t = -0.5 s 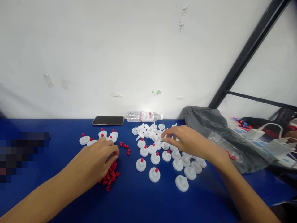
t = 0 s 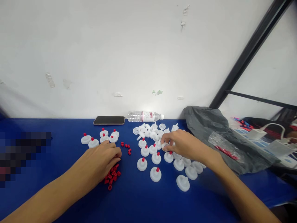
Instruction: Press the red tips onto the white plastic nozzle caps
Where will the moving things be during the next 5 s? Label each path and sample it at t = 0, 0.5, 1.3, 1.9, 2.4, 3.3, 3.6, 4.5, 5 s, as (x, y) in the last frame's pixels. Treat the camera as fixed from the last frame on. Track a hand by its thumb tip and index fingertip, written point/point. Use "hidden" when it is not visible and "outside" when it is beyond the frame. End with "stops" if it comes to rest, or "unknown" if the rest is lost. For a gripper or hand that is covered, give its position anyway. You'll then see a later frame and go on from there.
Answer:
white plastic nozzle cap: (165, 146) (161, 129) (141, 153) (134, 168) (147, 151) (167, 149) stops
white plastic nozzle cap: hidden hidden hidden hidden hidden (173, 144) (173, 145) (142, 180) (134, 192)
small red tip: hidden hidden (133, 152) (133, 176) (150, 154) (168, 145) stops
left hand: (116, 155)/(117, 161) (125, 147)/(127, 148) (135, 153)/(135, 152) (141, 189)/(147, 177) (132, 153)/(137, 151) (126, 154)/(133, 154) (125, 155)/(130, 158) (131, 150)/(134, 149) (132, 148)/(132, 149)
right hand: (165, 147)/(163, 147) (161, 133)/(159, 132) (142, 160)/(140, 159) (141, 172)/(135, 174) (148, 152)/(148, 154) (169, 137)/(172, 139) (175, 142)/(174, 145) (142, 177)/(140, 177) (134, 204)/(134, 187)

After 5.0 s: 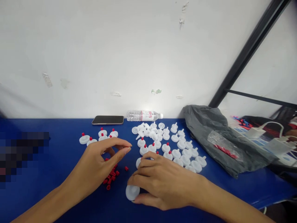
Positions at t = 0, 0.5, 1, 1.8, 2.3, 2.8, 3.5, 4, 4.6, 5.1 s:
white plastic nozzle cap: (133, 192) (139, 160) (139, 157) (132, 174) (159, 133) (170, 141) (168, 143) (168, 143) hidden hidden
white plastic nozzle cap: (176, 154) (176, 154) (176, 154) (176, 154) (176, 154) (176, 154) (176, 153) (174, 137) (154, 153) (151, 160)
small red tip: hidden hidden (132, 155) (131, 182) (158, 129) (169, 136) (170, 138) hidden hidden hidden
left hand: (131, 148)/(131, 149) (134, 153)/(134, 151) (133, 154)/(134, 150) (133, 190)/(140, 186) (126, 152)/(132, 147) (121, 148)/(126, 145) (121, 147)/(126, 147) (121, 145)/(127, 142) (127, 154)/(134, 151) (133, 165)/(143, 166)
right hand: (133, 204)/(133, 187) (136, 168)/(135, 158) (136, 165)/(136, 150) (133, 179)/(131, 170) (157, 134)/(157, 135) (169, 138)/(169, 139) (173, 149)/(176, 150) (171, 136)/(174, 138) (142, 165)/(151, 153) (135, 178)/(146, 162)

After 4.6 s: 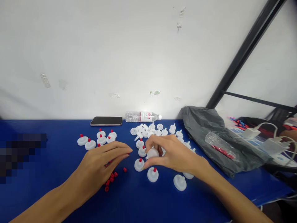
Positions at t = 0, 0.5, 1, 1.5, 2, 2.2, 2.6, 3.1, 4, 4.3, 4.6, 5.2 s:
white plastic nozzle cap: (153, 154) (149, 161) (143, 159) (142, 156) (137, 168) (134, 174) (133, 177) (133, 174) (137, 167) (134, 172) (132, 174) (166, 135)
small red tip: hidden hidden hidden hidden hidden hidden (130, 187) (130, 185) (130, 176) (130, 180) (131, 182) (167, 130)
left hand: (126, 155)/(133, 153) (131, 166)/(141, 167) (132, 163)/(140, 164) (126, 159)/(136, 157) (138, 182)/(142, 162) (136, 195)/(140, 179) (133, 200)/(139, 187) (135, 202)/(139, 172) (133, 179)/(145, 162) (132, 192)/(140, 175) (133, 194)/(141, 179) (128, 164)/(128, 160)
right hand: (140, 166)/(149, 154) (134, 179)/(144, 163) (137, 175)/(142, 163) (140, 163)/(136, 155) (136, 171)/(134, 164) (135, 179)/(131, 169) (134, 181)/(130, 175) (134, 179)/(130, 176) (134, 176)/(132, 169) (134, 179)/(131, 173) (134, 177)/(131, 174) (162, 132)/(165, 133)

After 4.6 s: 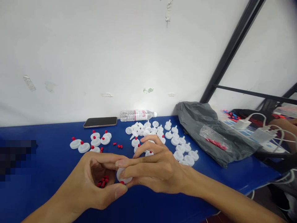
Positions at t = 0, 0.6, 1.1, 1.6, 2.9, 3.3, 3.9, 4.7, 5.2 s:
white plastic nozzle cap: (124, 175) (158, 133) (166, 147) (165, 148) hidden hidden hidden hidden hidden
white plastic nozzle cap: hidden (171, 160) (171, 160) (169, 161) (137, 165) (131, 156) (125, 168) (124, 174) (126, 168)
small red tip: (122, 183) (159, 127) hidden hidden hidden hidden hidden hidden hidden
small red tip: (120, 170) (120, 170) hidden hidden hidden (122, 158) (122, 177) (121, 185) (128, 173)
left hand: (125, 195)/(133, 178) (122, 165)/(122, 160) (122, 160)/(121, 161) (116, 146)/(117, 143) (126, 170)/(133, 166) (121, 161)/(127, 157) (133, 187)/(139, 157) (130, 192)/(139, 174) (125, 162)/(130, 156)
right hand: (124, 178)/(123, 175) (154, 130)/(158, 131) (166, 143)/(168, 141) (168, 160)/(169, 160) (124, 189)/(133, 163) (131, 164)/(126, 152) (128, 171)/(123, 170) (127, 176)/(123, 180) (128, 172)/(126, 171)

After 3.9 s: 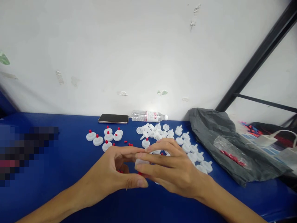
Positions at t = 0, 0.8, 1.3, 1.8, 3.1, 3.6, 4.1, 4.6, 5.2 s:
white plastic nozzle cap: (142, 165) (140, 171) (143, 166) (142, 182) stops
white plastic nozzle cap: hidden hidden hidden hidden (157, 139) (153, 161) (150, 157) (148, 159) (150, 163)
small red tip: (140, 174) (138, 182) (145, 171) (143, 176) stops
left hand: (150, 186)/(154, 157) (146, 191)/(153, 174) (140, 160)/(143, 155) (124, 149)/(134, 147) (130, 150)/(138, 147) (141, 161)/(145, 164) (141, 161)/(145, 161) (141, 164)/(144, 165) (142, 165)/(148, 165)
right hand: (144, 169)/(140, 168) (144, 174)/(139, 177) (144, 170)/(142, 169) (140, 176)/(143, 170) (158, 140)/(159, 142) (141, 171)/(142, 151) (142, 168)/(142, 156) (141, 174)/(139, 148) (141, 177)/(143, 155)

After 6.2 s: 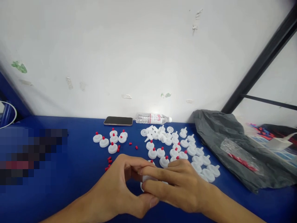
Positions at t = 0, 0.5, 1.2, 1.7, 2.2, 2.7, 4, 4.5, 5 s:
white plastic nozzle cap: (148, 181) (148, 174) (164, 143) (161, 153) (162, 153) (162, 153) hidden hidden hidden
white plastic nozzle cap: (193, 190) (193, 190) (193, 190) (193, 190) (193, 190) (188, 179) (152, 156) (151, 156) (143, 167)
small red tip: hidden hidden (165, 139) (164, 143) (163, 148) (163, 148) hidden hidden hidden
small red tip: hidden hidden hidden hidden hidden hidden (145, 157) (141, 153) (135, 172)
left hand: (155, 204)/(158, 192) (156, 186)/(161, 168) (128, 145)/(133, 146) (130, 155)/(140, 151) (130, 155)/(137, 160) (135, 151)/(143, 150) (149, 159)/(149, 160) (140, 152)/(143, 151) (139, 180)/(151, 174)
right hand: (153, 182)/(145, 188) (152, 182)/(148, 182) (165, 141)/(164, 139) (159, 147)/(158, 149) (185, 159)/(181, 154) (193, 177)/(193, 180) (144, 166)/(152, 162) (151, 165)/(146, 155) (139, 173)/(130, 154)

